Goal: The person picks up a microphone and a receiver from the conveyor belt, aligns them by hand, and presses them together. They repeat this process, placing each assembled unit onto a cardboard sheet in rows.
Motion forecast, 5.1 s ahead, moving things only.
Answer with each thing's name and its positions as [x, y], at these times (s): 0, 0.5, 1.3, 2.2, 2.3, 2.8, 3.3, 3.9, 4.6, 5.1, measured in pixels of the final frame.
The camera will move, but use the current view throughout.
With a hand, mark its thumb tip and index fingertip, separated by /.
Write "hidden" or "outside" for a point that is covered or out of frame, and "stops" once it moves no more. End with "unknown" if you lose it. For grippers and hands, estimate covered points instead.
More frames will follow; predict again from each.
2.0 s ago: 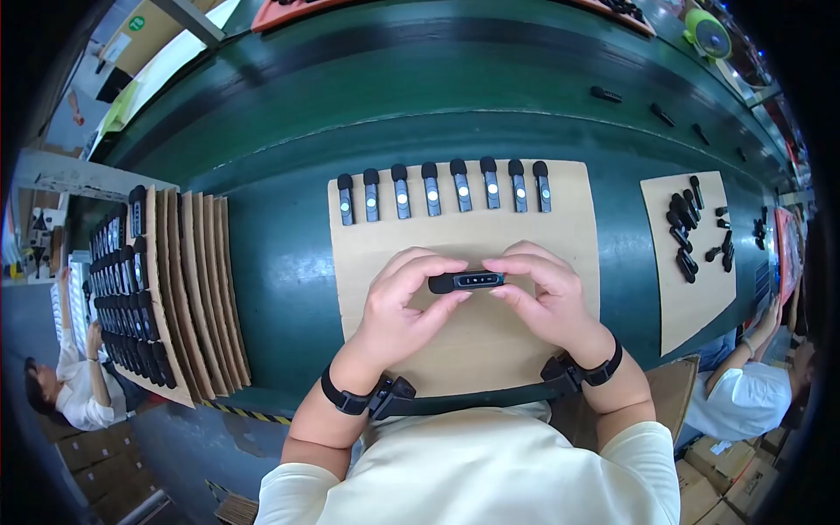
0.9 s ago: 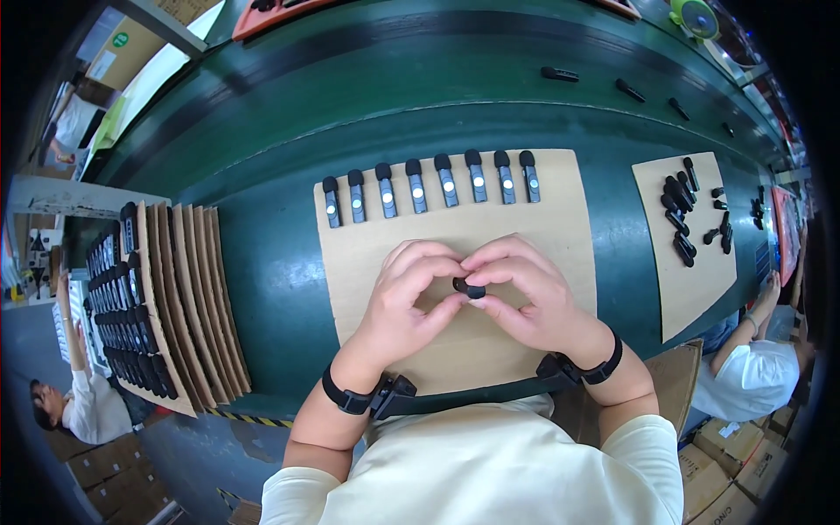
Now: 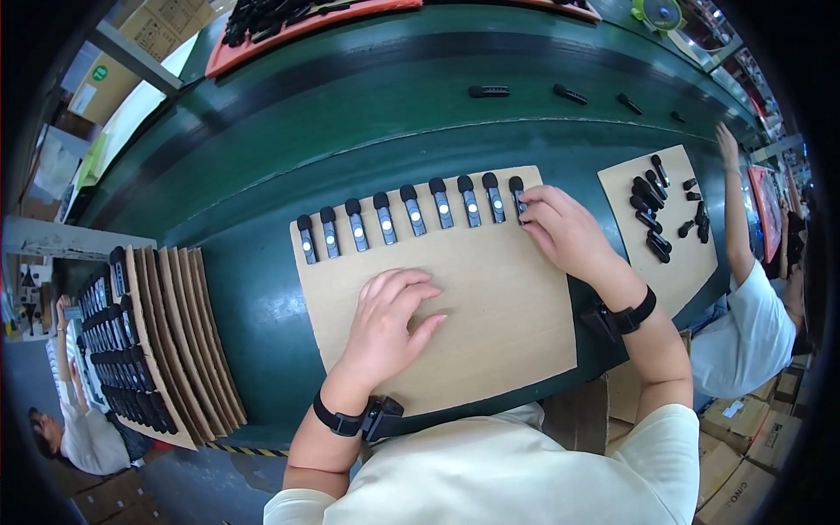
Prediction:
black wireless microphone: [570, 94] [570, 94] [559, 94] [493, 326] [492, 326] [510, 304] [541, 342] [491, 392] [571, 272] [568, 270]
right hand: [533, 228]/[531, 220] [558, 191]/[558, 172] [536, 103]/[541, 91] [454, 338]/[444, 321] [454, 338]/[444, 321] [466, 322]/[459, 303] [493, 347]/[494, 321] [480, 362]/[480, 342] [548, 280]/[549, 260] [546, 295]/[544, 259]

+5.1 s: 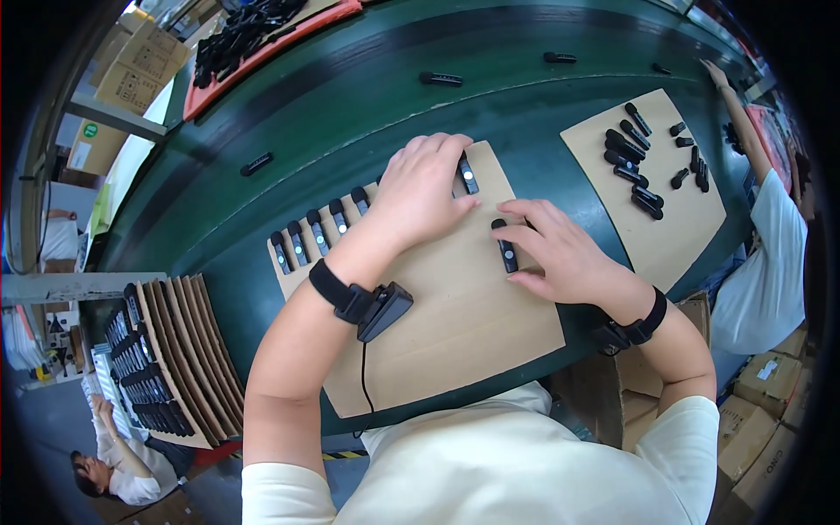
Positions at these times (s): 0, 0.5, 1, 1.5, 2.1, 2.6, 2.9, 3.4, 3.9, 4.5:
black wireless microphone: [505, 245] [505, 205] [480, 164] [480, 162] hidden hidden hidden [481, 162] stops
black wireless microphone: [256, 164] [256, 164] [256, 164] [256, 164] [203, 209] [203, 208] [202, 223] [248, 315] [293, 338] [305, 340]
black wireless microphone: [441, 79] [441, 79] [441, 79] [441, 79] [329, 124] [289, 130] [206, 290] [296, 316] [315, 323] [329, 321]
left hand: [470, 194]/[467, 145] [466, 190]/[466, 141] [463, 192]/[457, 136] [455, 190]/[436, 126] [219, 207]/[206, 189] [214, 204]/[208, 201] [226, 207]/[220, 202] [304, 307]/[286, 288] [343, 342]/[328, 322] [348, 350]/[333, 325]
right hand: [519, 273]/[504, 237] [518, 232]/[498, 183] [492, 188]/[467, 138] [496, 187]/[470, 130] [384, 122]/[370, 110] [341, 113]/[332, 101] [357, 253]/[339, 225] [379, 310]/[367, 283] [394, 326]/[377, 303] [397, 329]/[375, 309]

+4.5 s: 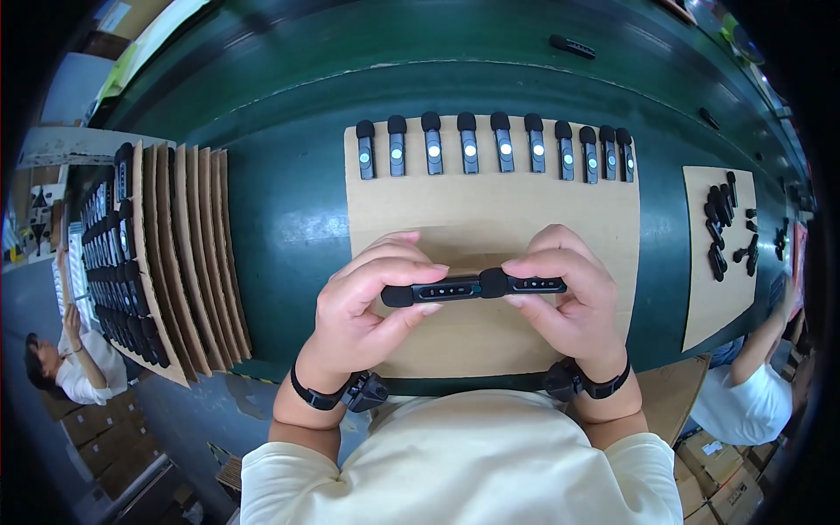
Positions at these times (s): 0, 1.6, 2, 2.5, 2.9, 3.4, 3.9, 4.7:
black wireless microphone: [432, 291] [366, 235] [369, 235] [369, 210] [364, 211] [373, 208] stops
black wireless microphone: [522, 283] [406, 250] [395, 237] [396, 211] [398, 209] [403, 205] stops
black wireless microphone: [572, 47] [572, 47] [572, 47] [572, 47] [572, 47] [414, 34] [365, 22] [419, 235]
black wireless microphone: [709, 118] [709, 118] [709, 118] [709, 118] [709, 118] [709, 118] [631, 78] [560, 262]
left hand: [437, 306]/[440, 271] [380, 260]/[381, 245] [377, 267]/[382, 257] [375, 246]/[379, 235] [368, 225]/[363, 209] [388, 40]/[385, 26] [349, 38]/[348, 27] [416, 249]/[412, 220]
right hand: [508, 298]/[506, 268] [448, 267]/[440, 246] [427, 263]/[411, 246] [425, 246]/[410, 230] [422, 247]/[408, 230] [458, 285]/[446, 268] [629, 88]/[625, 71] [528, 264]/[536, 220]

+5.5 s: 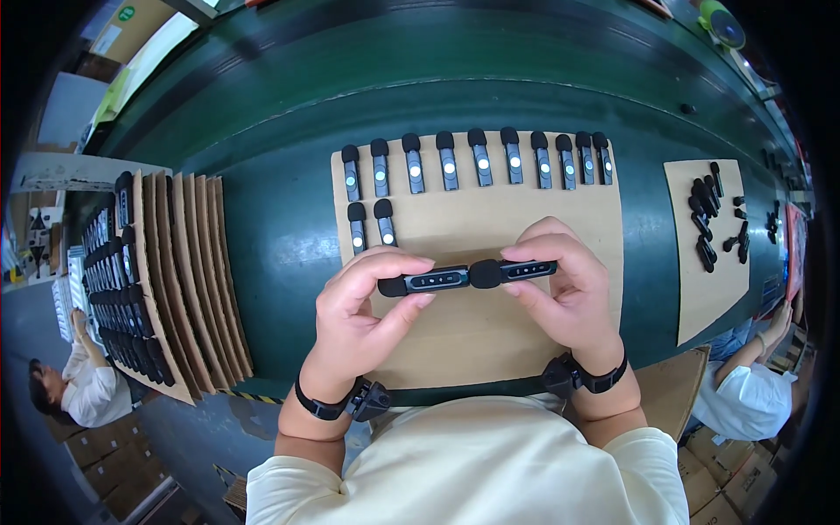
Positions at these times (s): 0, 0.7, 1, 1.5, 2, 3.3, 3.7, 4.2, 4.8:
black wireless microphone: [424, 281] [426, 287] [423, 285] [442, 290] [454, 287] [415, 219] stops
black wireless microphone: [513, 272] [514, 281] [510, 278] [490, 273] [477, 292] [450, 220] stops
black wireless microphone: [688, 109] [688, 109] [688, 109] [688, 109] [688, 109] [688, 109] [688, 109] [590, 73] [512, 243]
left hand: [428, 297]/[423, 265] [427, 300]/[425, 273] [428, 298]/[426, 271] [434, 299]/[442, 274] [446, 296]/[453, 270] [423, 267]/[430, 248] [437, 280]/[443, 266] [455, 288]/[457, 279] [449, 299]/[446, 280]
right hand: [503, 290]/[507, 255] [503, 296]/[508, 268] [506, 295]/[507, 270] [505, 289]/[494, 268] [482, 297]/[475, 277] [469, 258]/[456, 243] [493, 262]/[487, 239] [602, 86]/[596, 64] [530, 251]/[540, 225]

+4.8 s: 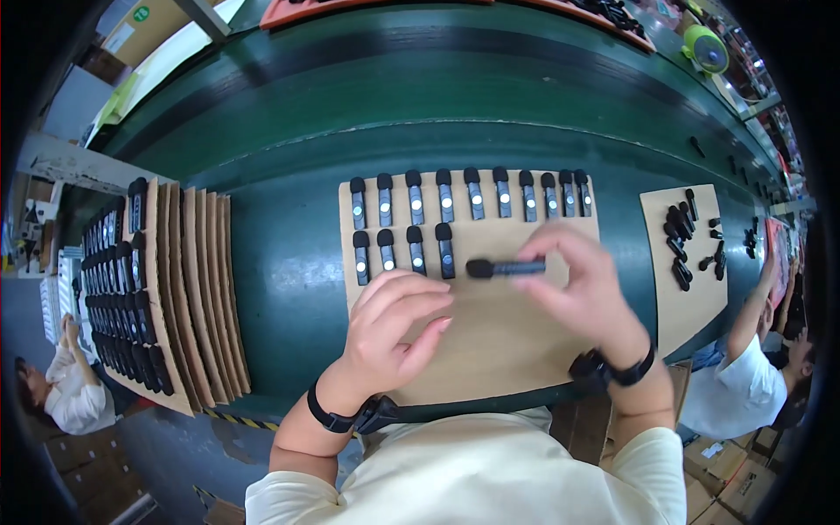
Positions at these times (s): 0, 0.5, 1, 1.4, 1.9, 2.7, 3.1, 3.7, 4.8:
black wireless microphone: [505, 268] [470, 313] [478, 315] [478, 317] [487, 294] [482, 244] stops
black wireless microphone: hidden hidden hidden hidden hidden hidden hidden [684, 222] [514, 309]
left hand: [447, 319]/[447, 301] [451, 322]/[451, 295] [455, 326]/[456, 302] [460, 327]/[457, 304] [460, 323]/[454, 305] [458, 336]/[450, 323] [452, 334]/[445, 320] [463, 334]/[459, 322] [475, 325]/[479, 294]
right hand: [520, 276]/[529, 253] [473, 321]/[476, 293] [473, 323]/[481, 301] [476, 329]/[483, 307] [487, 307]/[486, 283] [494, 280]/[485, 259] [592, 265]/[596, 246] [678, 232]/[684, 223] [496, 325]/[500, 294]

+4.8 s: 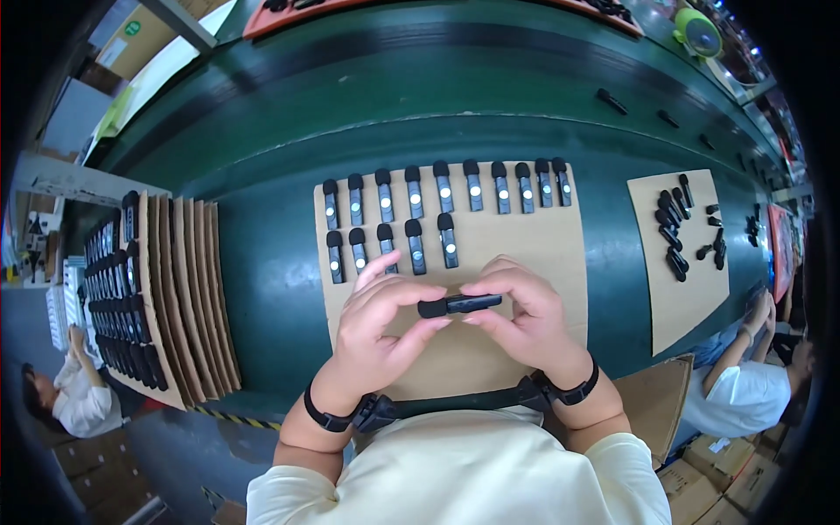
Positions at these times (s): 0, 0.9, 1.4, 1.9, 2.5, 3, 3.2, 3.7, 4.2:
black wireless microphone: [459, 304] [457, 311] [465, 316] [477, 253] [472, 241] stops
black wireless microphone: [612, 101] [612, 101] [612, 101] [612, 101] [612, 101] [520, 88] [504, 92] [425, 271] [409, 282]
black wireless microphone: [668, 119] [668, 119] [668, 119] [668, 119] [668, 119] [668, 119] [668, 119] [668, 119] [557, 94]
left hand: [442, 322]/[441, 290] [447, 320]/[447, 299] [455, 323]/[455, 299] [459, 330]/[449, 316] [456, 331]/[445, 317] [458, 318]/[446, 311] [448, 300]/[445, 286] [445, 302]/[441, 279] [441, 305]/[439, 281]
right hand: [463, 321]/[463, 289] [464, 317]/[471, 294] [473, 323]/[472, 306] [495, 281]/[486, 265] [497, 261]/[488, 238] [542, 100]/[545, 89] [529, 107]/[534, 100] [529, 151]/[524, 136] [570, 110]/[568, 100]

